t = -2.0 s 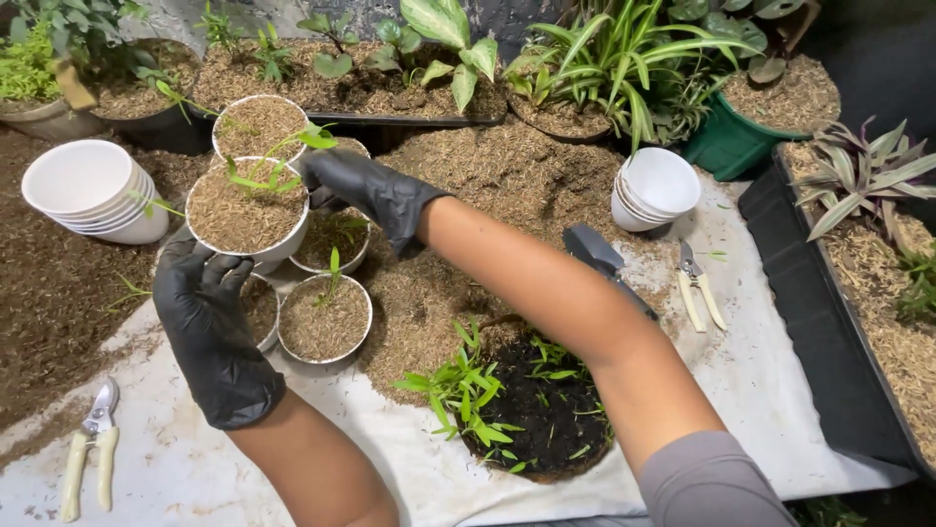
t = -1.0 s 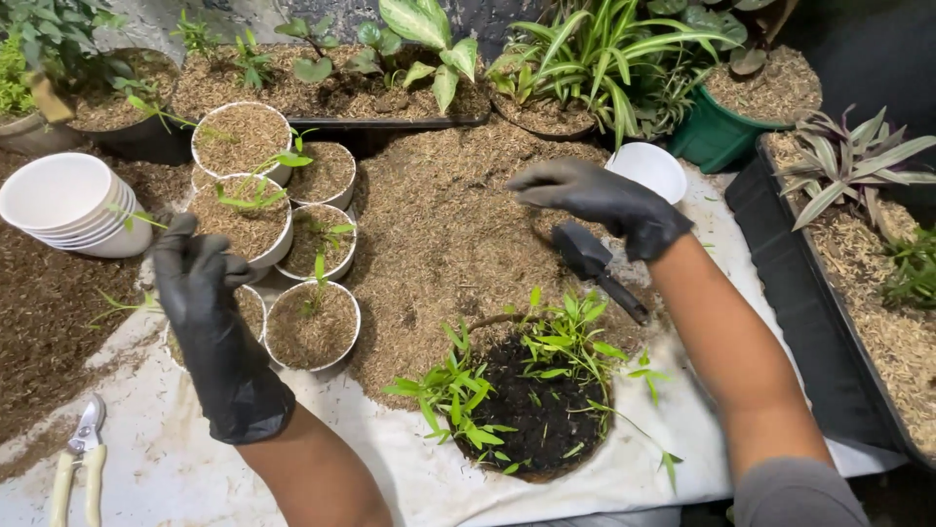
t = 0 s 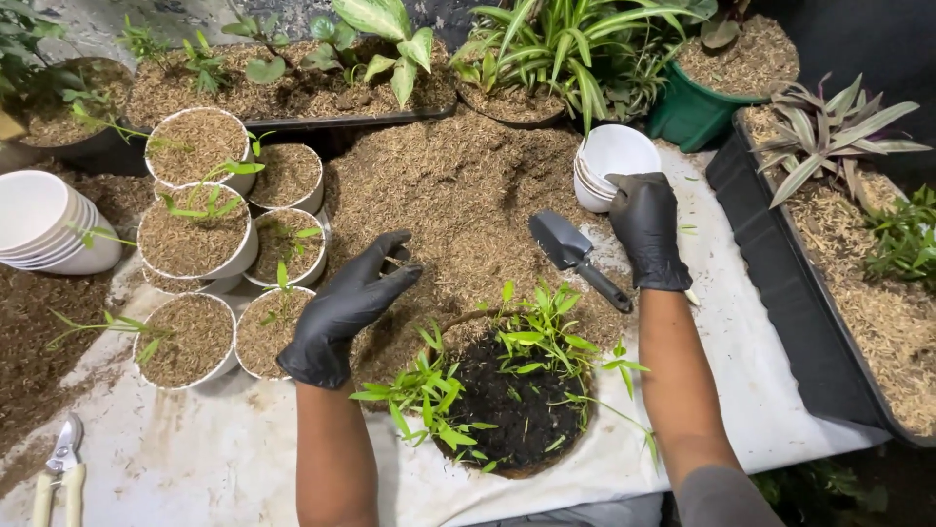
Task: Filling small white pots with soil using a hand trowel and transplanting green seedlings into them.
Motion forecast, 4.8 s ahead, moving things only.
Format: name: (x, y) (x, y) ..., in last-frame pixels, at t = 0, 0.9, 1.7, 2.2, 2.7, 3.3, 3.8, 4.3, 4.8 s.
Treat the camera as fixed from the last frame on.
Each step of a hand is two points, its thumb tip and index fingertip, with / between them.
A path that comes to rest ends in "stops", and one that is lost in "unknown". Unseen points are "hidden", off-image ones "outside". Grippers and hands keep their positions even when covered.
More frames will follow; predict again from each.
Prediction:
small white plastic pot: (620, 158) (441, 246) (451, 249) stops
black hand trowel: (578, 259) (578, 259) (577, 258) (577, 257) (579, 245) (581, 202) (576, 192) (570, 205) (565, 209)
left hand: (419, 266)/(411, 240) (440, 301)/(379, 187) (440, 299)/(402, 198) (457, 307)/(431, 208) (451, 297)/(422, 208) (455, 300)/(426, 212) (454, 299)/(424, 211) (451, 293)/(420, 209) (453, 290)/(421, 210)
right hand: (621, 197)/(610, 181) (478, 279)/(469, 274) (526, 276)/(507, 240) (590, 285)/(600, 267) (571, 265)/(583, 268) (588, 211)/(592, 187) (582, 210)/(584, 188) (578, 215)/(576, 199) (573, 214)/(571, 196)

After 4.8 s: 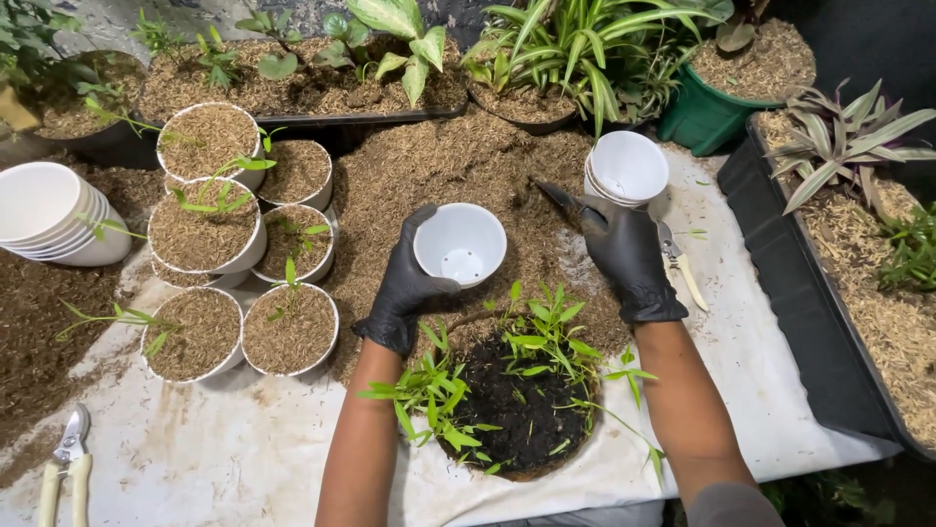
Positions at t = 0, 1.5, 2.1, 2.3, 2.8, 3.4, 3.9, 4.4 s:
black hand trowel: (576, 212) (570, 192) (576, 221) (578, 224) (664, 268) (617, 268) (579, 239) (618, 252)
right hand: (584, 217)/(583, 199) (573, 210)/(571, 188) (587, 231)/(581, 214) (595, 244)/(593, 220) (677, 283)/(686, 275) (622, 287)/(621, 271) (586, 257)/(587, 232) (630, 272)/(638, 251)

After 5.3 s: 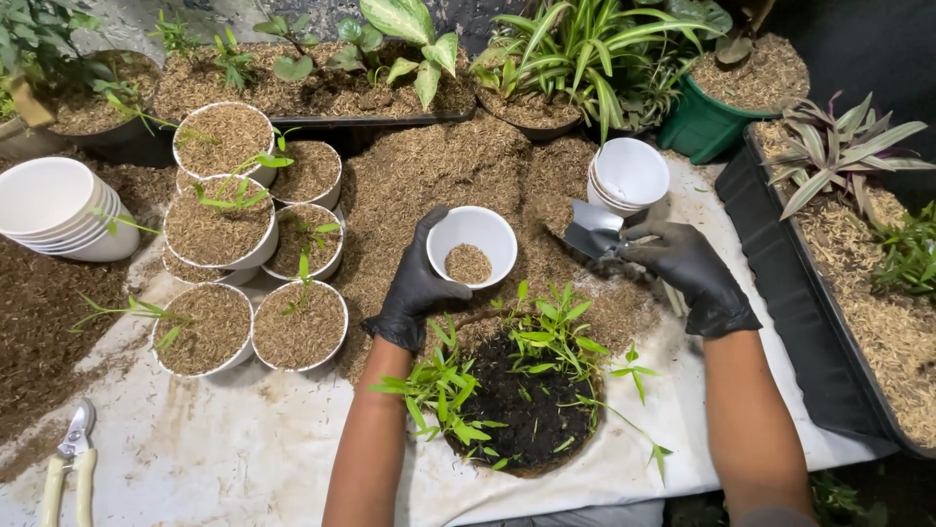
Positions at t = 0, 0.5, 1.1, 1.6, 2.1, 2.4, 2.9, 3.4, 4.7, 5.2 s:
black hand trowel: (611, 240) (589, 226) (614, 279) (606, 250) (597, 229) (627, 255) (607, 264) (566, 231) (574, 231) (548, 158)
right hand: (626, 249)/(627, 229) (614, 248)/(612, 220) (628, 304)/(620, 283) (625, 265)/(621, 241) (618, 258)/(617, 228) (642, 271)/(642, 251) (614, 286)/(618, 267) (583, 244)/(586, 222) (589, 250)/(586, 223) (549, 178)/(541, 207)

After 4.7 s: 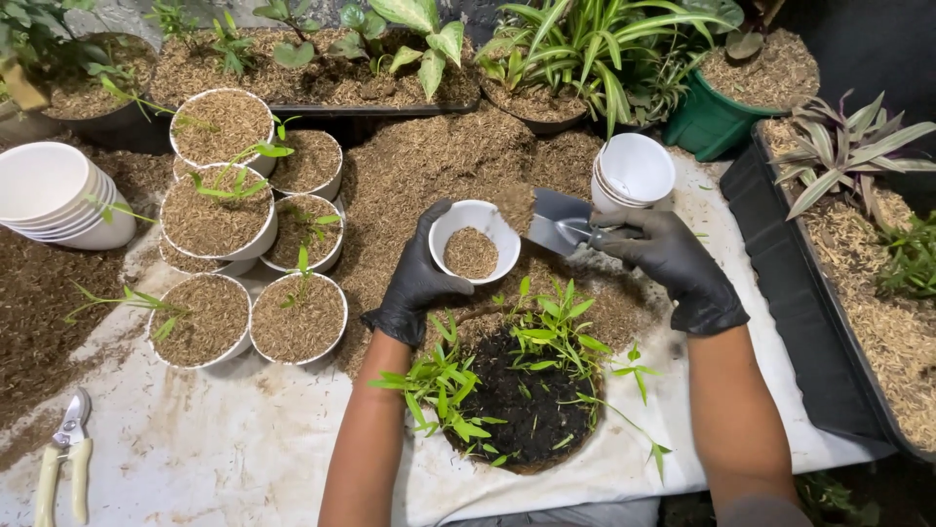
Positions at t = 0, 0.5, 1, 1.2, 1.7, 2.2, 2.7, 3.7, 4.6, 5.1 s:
black hand trowel: (579, 227) (555, 151) (528, 199) (527, 197) (520, 197) (502, 209) (494, 220) (492, 222) (511, 213) (508, 217)
left hand: (476, 294)/(447, 199) (475, 290)/(446, 201) (475, 290)/(449, 202) (476, 290)/(449, 202) (473, 293)/(448, 204) (477, 290)/(451, 202) (479, 292)/(455, 212) (483, 294)/(458, 212) (478, 298)/(450, 221) (475, 293)/(444, 224)
right hand: (595, 247)/(591, 219) (555, 172)/(546, 201) (513, 206)/(512, 203) (529, 209)/(527, 215) (520, 212)/(521, 211) (492, 216)/(495, 221) (486, 225)/(481, 224) (486, 227)/(485, 230) (506, 219)/(511, 225) (501, 221)/(503, 227)

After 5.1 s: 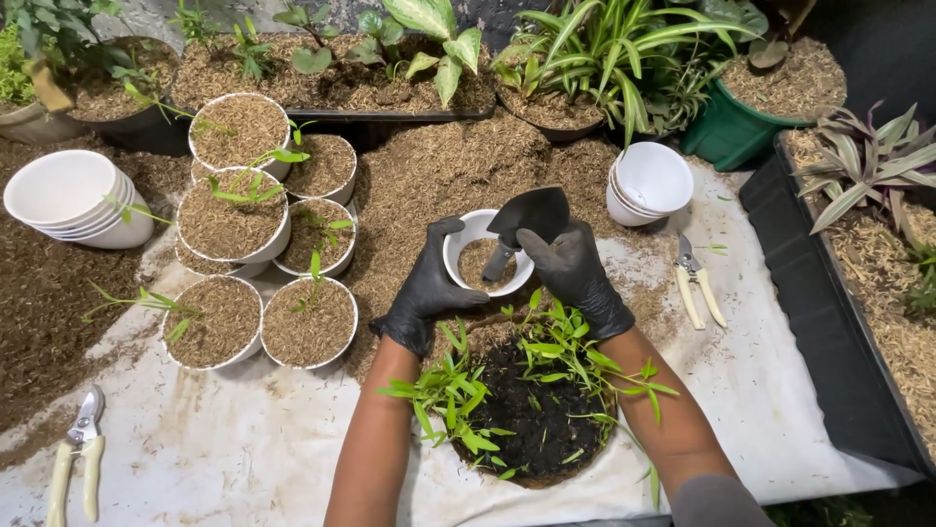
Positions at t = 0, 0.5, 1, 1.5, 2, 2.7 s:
right hand: (515, 231)/(516, 237) (534, 216)/(541, 232) (522, 222)/(527, 221) (519, 228)/(517, 227) (502, 228)/(500, 223) (497, 226)/(492, 216)

